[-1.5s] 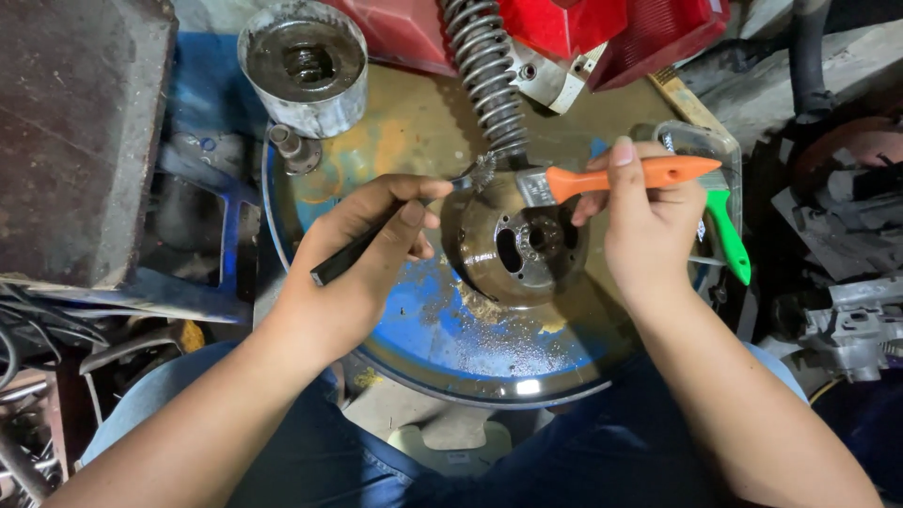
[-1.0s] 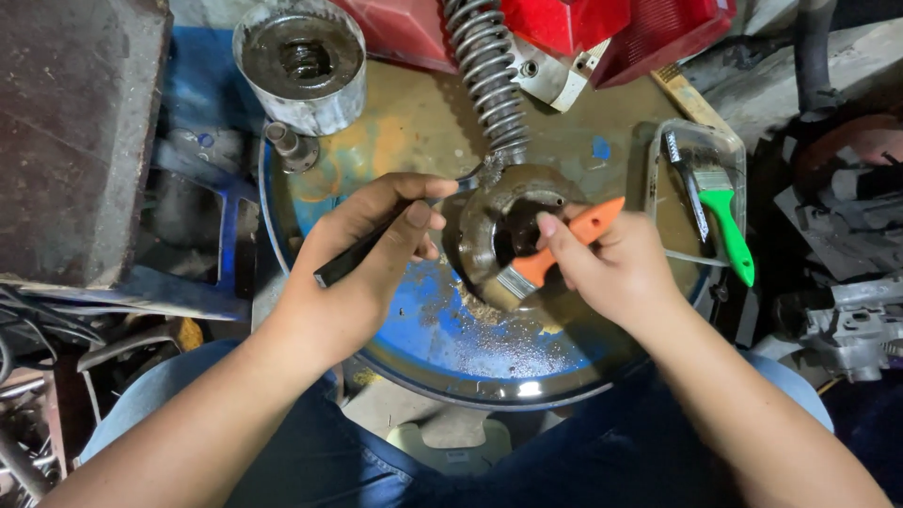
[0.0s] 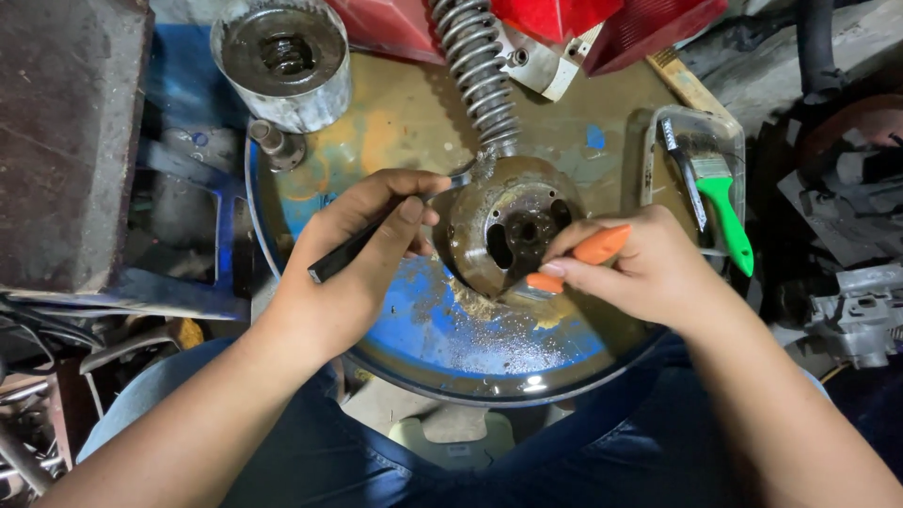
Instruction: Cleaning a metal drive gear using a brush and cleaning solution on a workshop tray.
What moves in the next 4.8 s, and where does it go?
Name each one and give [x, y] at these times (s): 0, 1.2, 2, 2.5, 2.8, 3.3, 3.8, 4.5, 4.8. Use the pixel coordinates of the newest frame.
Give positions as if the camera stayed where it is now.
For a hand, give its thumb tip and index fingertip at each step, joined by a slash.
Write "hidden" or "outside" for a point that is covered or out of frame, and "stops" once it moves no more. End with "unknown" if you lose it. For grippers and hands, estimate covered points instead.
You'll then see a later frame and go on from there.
orange-handled paintbrush: [571, 264] [582, 149] [660, 146] [675, 179] [673, 197] [672, 190] [613, 208] [644, 187] [614, 201]
black-handled wire brush: [391, 222] [378, 218] [384, 215] [395, 221] [407, 236] [418, 244] [426, 253] [438, 279] [439, 284]
left hand: [412, 205]/[446, 190] [393, 209]/[427, 190] [393, 208]/[426, 189] [415, 214]/[447, 202] [434, 230]/[457, 211] [448, 243]/[468, 220] [456, 248]/[477, 223] [463, 266]/[494, 239] [465, 271]/[495, 239]
right hand: [549, 272]/[559, 279] [595, 117]/[575, 145] [676, 108]/[655, 149] [695, 143]/[666, 188] [682, 155]/[663, 214] [706, 165]/[675, 185] [646, 187]/[610, 200] [699, 171]/[651, 176] [659, 189]/[621, 190]

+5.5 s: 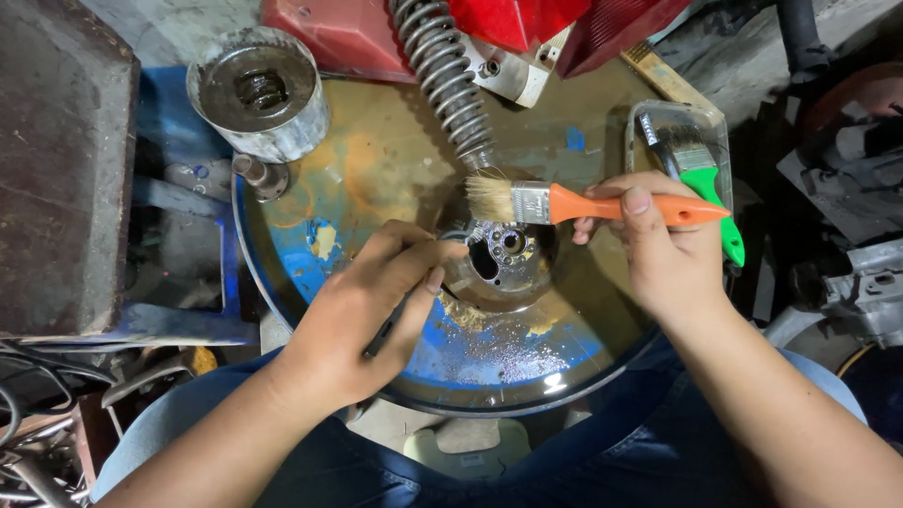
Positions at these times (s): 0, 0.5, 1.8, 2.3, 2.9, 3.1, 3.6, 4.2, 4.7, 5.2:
orange-handled paintbrush: [595, 207] [587, 222] [576, 217] [553, 240] [559, 232] [530, 272] [528, 244] [517, 281] [613, 286] [705, 165]
black-handled wire brush: [405, 301] [394, 292] [396, 264] [393, 273] [382, 256] [380, 255] [385, 249] [383, 252] [387, 252] [395, 268]
left hand: [435, 286]/[465, 247] [427, 276]/[458, 242] [415, 261]/[443, 227] [417, 262]/[443, 227] [405, 250]/[424, 217] [400, 248]/[422, 213] [407, 241]/[432, 205] [405, 242]/[428, 217] [408, 246]/[431, 218] [422, 259]/[442, 243]
right hand: [629, 194]/[596, 199] [611, 224]/[582, 214] [583, 247]/[576, 223] [564, 257]/[551, 250] [559, 258]/[548, 242] [532, 298]/[514, 282] [521, 267]/[504, 250] [507, 302]/[498, 295] [598, 301]/[619, 307] [736, 138]/[708, 181]

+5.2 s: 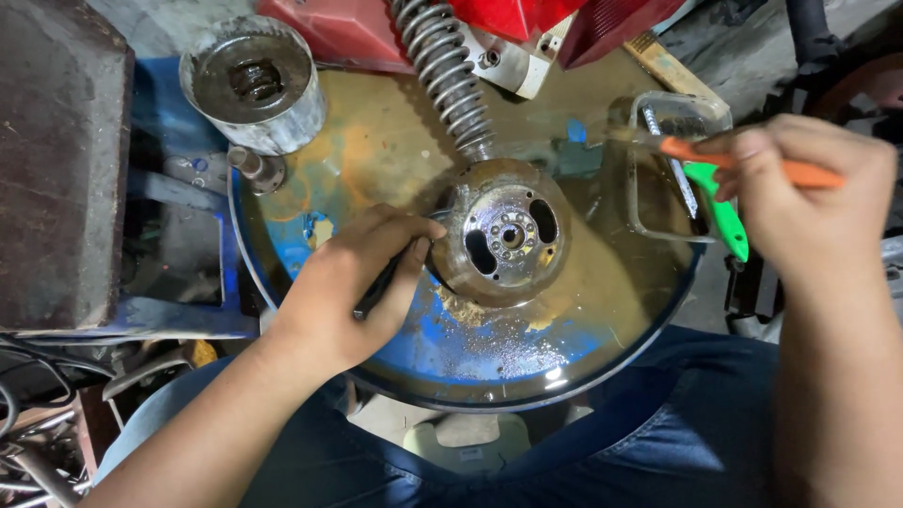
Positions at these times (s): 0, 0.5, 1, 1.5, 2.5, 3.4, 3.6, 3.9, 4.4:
orange-handled paintbrush: [713, 157] [739, 168] [837, 122] [740, 161] [708, 145] [606, 186] [540, 237] [514, 308] [620, 194]
black-handled wire brush: [395, 261] [391, 254] [393, 255] [396, 255] [392, 243] [387, 228] stops
left hand: [423, 251]/[443, 235] [416, 250]/[436, 227] [418, 253]/[436, 230] [421, 255]/[439, 231] [414, 238]/[418, 190] [409, 229]/[413, 182] stops
right hand: [746, 128]/[715, 173] [729, 122]/[759, 182] [899, 134]/[858, 114] [765, 98]/[737, 145] [722, 128]/[694, 132] [611, 184]/[607, 196] [539, 257]/[529, 228] [504, 318]/[489, 306] [625, 177]/[642, 224]

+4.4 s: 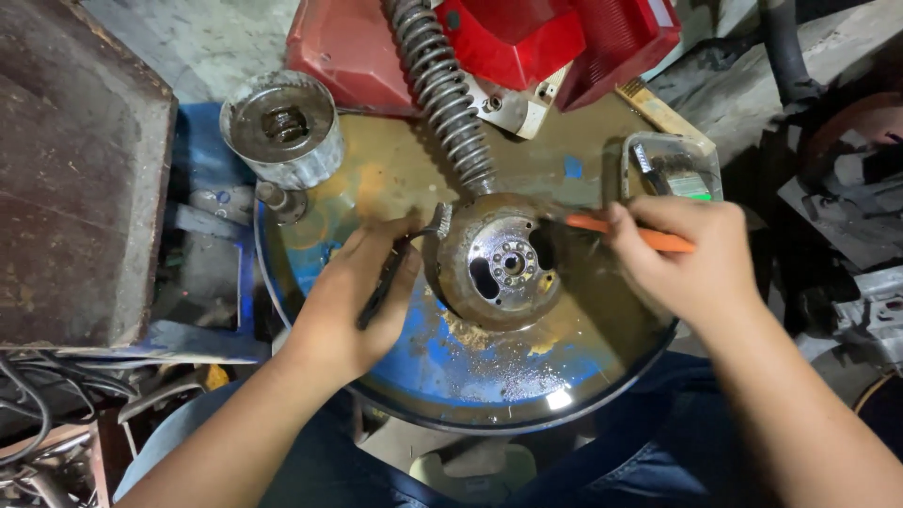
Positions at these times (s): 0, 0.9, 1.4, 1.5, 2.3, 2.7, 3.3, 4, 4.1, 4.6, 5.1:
orange-handled paintbrush: [610, 227] [598, 305] [662, 221] [657, 227] [595, 272] [580, 310] [690, 218] [729, 253] [731, 255] [737, 259] [681, 261]
black-handled wire brush: [392, 260] [392, 259] [392, 262] [394, 261] [409, 272] [411, 272] [426, 292] [523, 297] [527, 291] [485, 241] [507, 299]
left hand: [414, 262]/[423, 219] [414, 258]/[424, 226] [414, 263]/[425, 228] [418, 262]/[427, 227] [424, 270]/[437, 235] [426, 273]/[437, 234] [447, 289]/[470, 262] [510, 289]/[518, 286] [504, 288]/[516, 291] [506, 241]/[499, 255] [505, 289]/[521, 283]
right hand: [613, 212]/[632, 255] [584, 296]/[582, 311] [652, 210]/[651, 222] [662, 204]/[656, 240] [609, 280]/[613, 287] [574, 327]/[588, 327] [756, 207]/[693, 212] [798, 249]/[726, 251] [802, 253]/[730, 255] [806, 254]/[728, 255] [721, 250]/[681, 257]

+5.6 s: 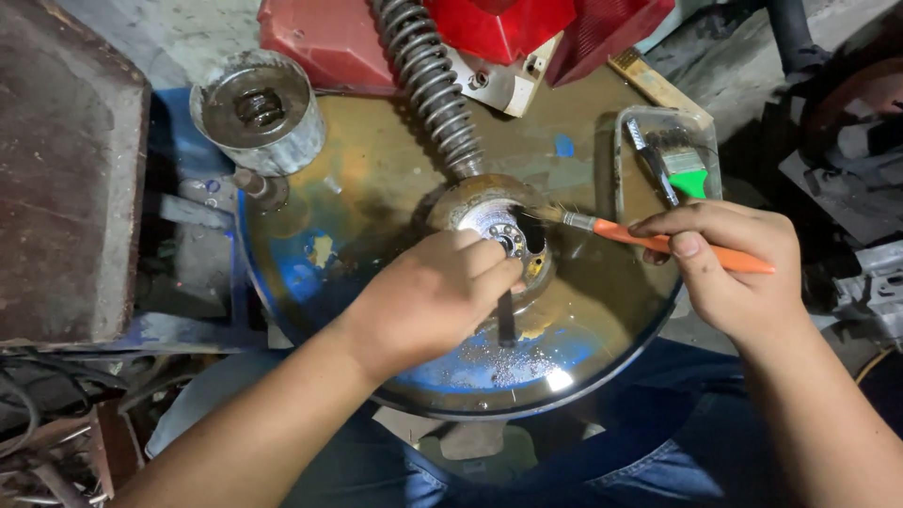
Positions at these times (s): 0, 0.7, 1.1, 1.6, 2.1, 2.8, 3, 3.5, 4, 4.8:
orange-handled paintbrush: [643, 240] [610, 256] [622, 249] [586, 310] [700, 214] [659, 223] [655, 226] [652, 218] stops
black-handled wire brush: [505, 298] [458, 262] [421, 214] [379, 198] [391, 206] [400, 259] [413, 276] [512, 368] [526, 326] [613, 270]
left hand: [507, 286]/[502, 286] [484, 259]/[496, 244] [439, 215]/[453, 203] [408, 189]/[427, 183] [422, 201]/[434, 190] [435, 245]/[455, 218] [444, 269]/[466, 229] [497, 391]/[528, 310] [520, 356]/[535, 332] [514, 391]/[510, 356]
right hand: [676, 230]/[645, 239] [625, 254]/[604, 249] [637, 251]/[612, 246] [579, 322]/[577, 319] [707, 195]/[737, 255] [630, 263]/[643, 209] [636, 273]/[647, 212] [636, 301]/[620, 265] [564, 326]/[551, 330] [622, 281]/[600, 291]

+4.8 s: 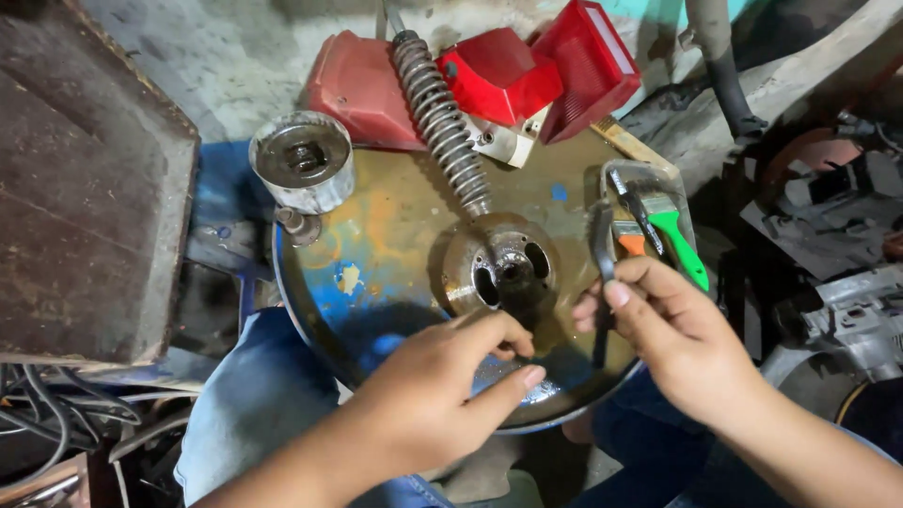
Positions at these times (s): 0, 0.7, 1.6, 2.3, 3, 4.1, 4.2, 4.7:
black-handled wire brush: [607, 282] [620, 280] [554, 269] [562, 278] [559, 277] [546, 290] [544, 305] [557, 253]
left hand: [533, 379]/[526, 354] [451, 341]/[450, 332] [448, 230]/[444, 222] [435, 249]/[437, 232] [445, 263]/[443, 240] [458, 265]/[454, 233] stops
right hand: [615, 291]/[597, 302] [636, 284]/[628, 305] [557, 278]/[564, 275] [560, 292]/[567, 283] [556, 291]/[565, 282] [551, 289]/[557, 288] [548, 300]/[553, 301] [561, 260]/[568, 259]

